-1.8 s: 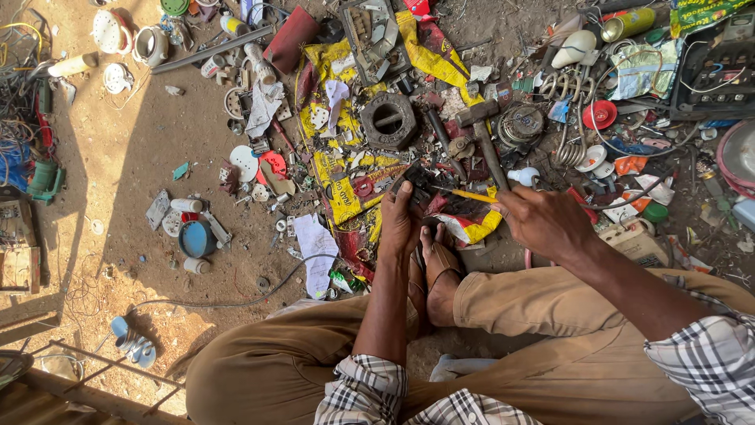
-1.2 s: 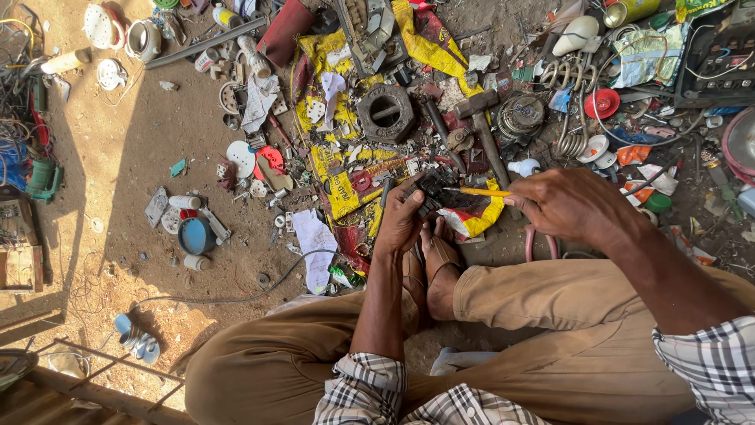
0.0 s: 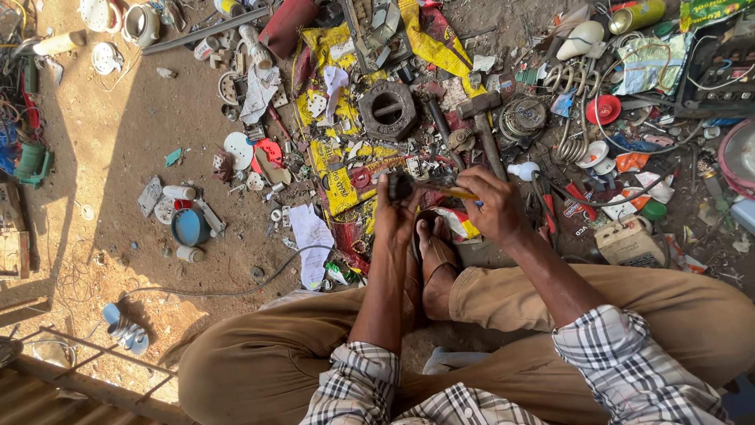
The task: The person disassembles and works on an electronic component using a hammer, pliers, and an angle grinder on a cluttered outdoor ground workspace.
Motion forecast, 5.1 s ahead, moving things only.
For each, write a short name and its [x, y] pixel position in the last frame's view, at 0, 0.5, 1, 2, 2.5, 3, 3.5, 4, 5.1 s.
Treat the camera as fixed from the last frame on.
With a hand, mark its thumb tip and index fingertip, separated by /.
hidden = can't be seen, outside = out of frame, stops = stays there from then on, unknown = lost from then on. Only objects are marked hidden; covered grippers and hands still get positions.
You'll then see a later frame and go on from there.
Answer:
yellow screwdriver with blue handle: [458, 194] [464, 177] [448, 186] [457, 195] [537, 131] [476, 160] [482, 153] [490, 157] [477, 211]
black electrical component: [401, 187] [426, 190] [433, 203] [451, 222] [449, 236] [427, 185] [428, 180] [441, 189] [410, 192]
left hand: [380, 177]/[401, 176] [403, 186]/[428, 179] [406, 197]/[436, 186] [434, 207]/[456, 207] [427, 222]/[468, 219] [412, 197]/[421, 165] [414, 198]/[411, 159] [436, 210]/[434, 166] [411, 213]/[417, 173]
right hand: [456, 191]/[457, 182] [451, 194]/[451, 173] [444, 223]/[443, 180] [455, 206]/[447, 198] [515, 149]/[512, 147] [446, 193]/[450, 173] [460, 184]/[460, 164] [457, 187]/[456, 176] [529, 239]/[500, 215]

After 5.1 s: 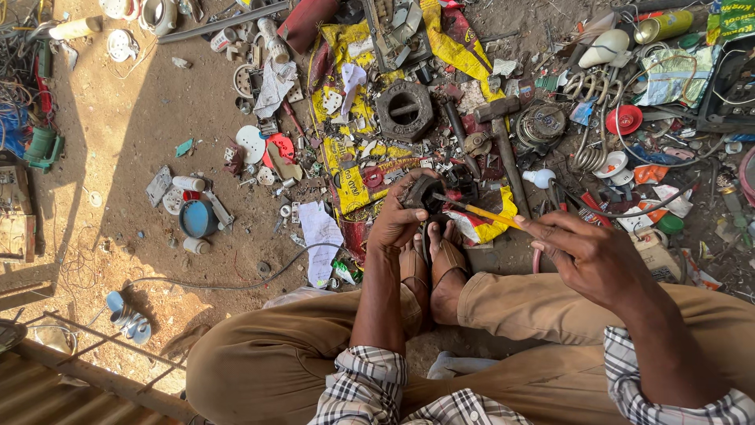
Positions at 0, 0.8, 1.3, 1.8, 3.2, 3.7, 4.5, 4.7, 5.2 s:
yellow screwdriver with blue handle: [493, 217] [512, 239] [495, 249] [501, 233] [485, 219] [482, 211] [503, 162] [506, 159] [501, 167]
black electrical component: [425, 195] [446, 210] [440, 210] [437, 192] [445, 180] [442, 176] [475, 192] stops
left hand: [426, 216]/[433, 175] [455, 229]/[464, 204] [438, 215]/[452, 200] [409, 185]/[446, 175] [418, 175]/[453, 166] [415, 166]/[454, 161] [457, 171]/[481, 185] [477, 179]/[476, 167] [481, 193]/[476, 172]
right hand: [546, 248]/[517, 223] [546, 258]/[523, 236] [530, 275]/[511, 249] [524, 256]/[524, 235] [499, 252]/[498, 229] [503, 251]/[501, 234] [490, 202]/[497, 162] [492, 202]/[498, 162] [491, 206]/[502, 175]

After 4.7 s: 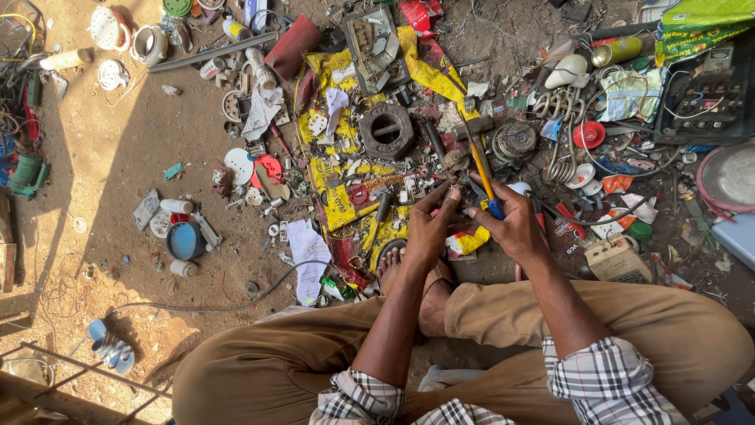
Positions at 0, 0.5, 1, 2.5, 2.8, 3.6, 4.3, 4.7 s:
yellow screwdriver with blue handle: [481, 174] [478, 181] [472, 192] [461, 194] [466, 192] [452, 244] [437, 242] [430, 244]
black electrical component: [458, 204] [455, 208] [460, 209] [459, 213] [456, 210] [401, 206] stops
left hand: [455, 193]/[455, 182] [460, 206]/[455, 187] [463, 213]/[455, 193] [470, 217]/[461, 201] [461, 207]/[456, 192] [376, 190]/[407, 182] [377, 199]/[387, 185] [379, 198]/[393, 182]
right hand: [470, 214]/[474, 176] [471, 218]/[479, 189] [481, 204]/[485, 194] [476, 209]/[484, 183] [477, 209]/[482, 182] [480, 274]/[466, 243] [451, 273]/[446, 244] [447, 278]/[440, 251]

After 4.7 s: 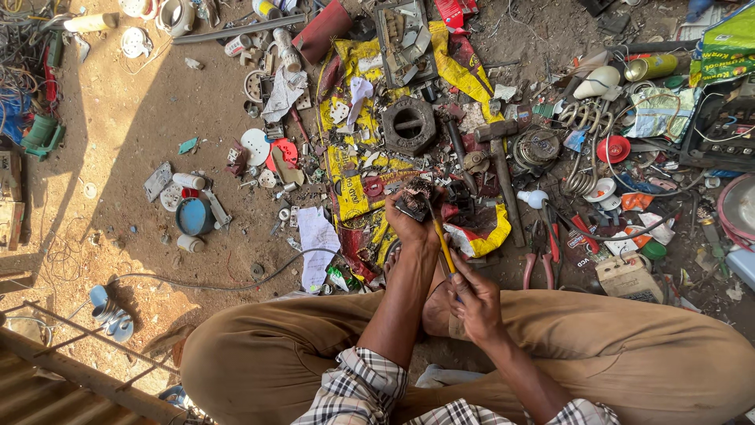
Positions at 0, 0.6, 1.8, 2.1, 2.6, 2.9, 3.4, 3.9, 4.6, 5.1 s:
yellow screwdriver with blue handle: [444, 243] [479, 247] [472, 254] [473, 257] [478, 264] [484, 267] [469, 255] [481, 256] [472, 258] [467, 256]
black electrical component: [413, 203] [415, 206] [413, 206] [419, 208] [434, 216] [431, 216] [424, 211] [426, 212] [437, 216] [430, 214]
left hand: [395, 192]/[411, 178] [411, 194]/[424, 184] [397, 191]/[414, 182] [406, 193]/[426, 186] [425, 195]/[451, 201] [422, 197]/[438, 189] [408, 197]/[423, 191] [415, 197]/[434, 192] [424, 201]/[445, 197] [413, 202]/[428, 197]
right hand: [457, 278]/[453, 251] [506, 270]/[497, 248] [501, 285]/[484, 257] [499, 279]/[485, 259] [504, 278]/[485, 265] [497, 298]/[491, 266] [488, 289]/[483, 258] [495, 281]/[487, 255] [483, 288]/[479, 255] [485, 293]/[480, 262]

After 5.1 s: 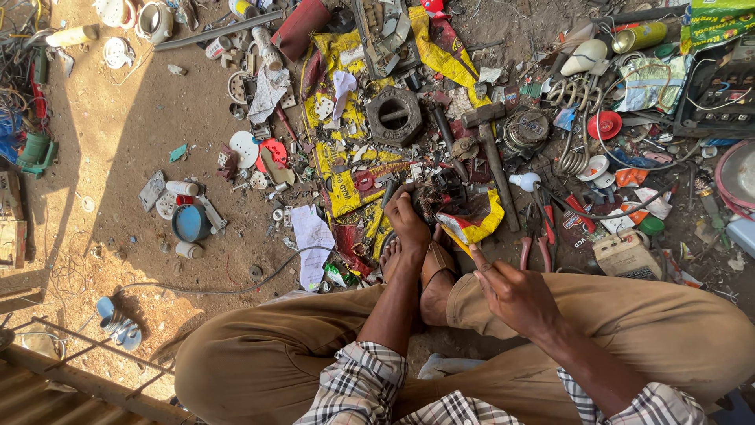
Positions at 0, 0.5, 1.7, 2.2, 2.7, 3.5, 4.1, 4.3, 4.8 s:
yellow screwdriver with blue handle: [460, 244] [486, 210] [469, 196] [452, 221] [446, 223] [444, 224] [459, 223] [483, 226] [521, 203]
black electrical component: [421, 204] [443, 200] [429, 191] [407, 192] [409, 194] [407, 191] [412, 188] [421, 187] [435, 199]
left hand: [403, 193]/[419, 187] [427, 176]/[451, 184] [398, 177]/[427, 179] [376, 177]/[404, 177] [382, 185]/[407, 180] [384, 180]/[404, 176] [387, 175]/[407, 171] [389, 171]/[417, 169] [410, 170]/[441, 169]
right hand: [480, 280]/[473, 249] [479, 237]/[489, 206] [468, 220]/[473, 183] [484, 258]/[466, 230] [462, 254]/[459, 225] [456, 248]/[453, 221] [475, 250]/[474, 225] [502, 253]/[503, 244] [512, 225]/[510, 208]

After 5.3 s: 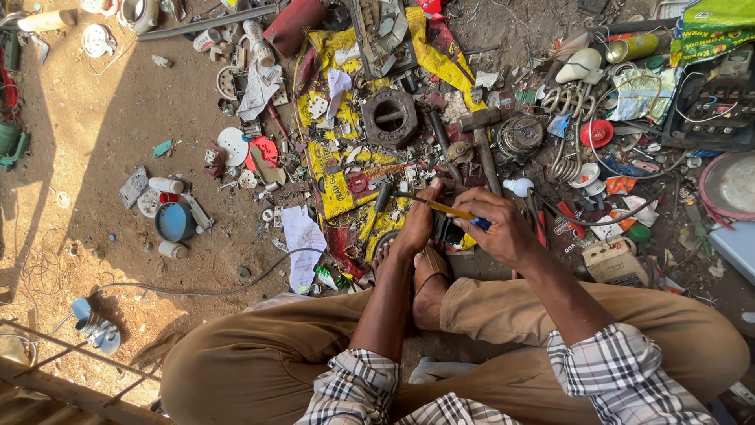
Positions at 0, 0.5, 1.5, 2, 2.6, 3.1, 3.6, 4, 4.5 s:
yellow screwdriver with blue handle: [449, 210] [508, 153] [461, 208] [473, 200] [470, 234] [460, 232] [458, 240] [461, 241] [457, 236]
black electrical component: [448, 222] [446, 235] [446, 222] [429, 199] [416, 205] [413, 201] [433, 194] [425, 208] [427, 202]
left hand: [435, 186]/[450, 187] [447, 197]/[461, 222] [435, 200]/[443, 203] [394, 176]/[420, 175] [404, 180]/[420, 184] [397, 178]/[419, 175] [404, 176]/[426, 169] [413, 185]/[429, 188] [406, 187]/[426, 179]
right hand: [456, 223]/[454, 211] [503, 183]/[503, 178] [466, 215]/[468, 211] [484, 225]/[481, 195] [502, 265]/[484, 238] [489, 261]/[473, 234] [466, 266]/[466, 242] [473, 259]/[475, 245] [466, 258]/[467, 253]

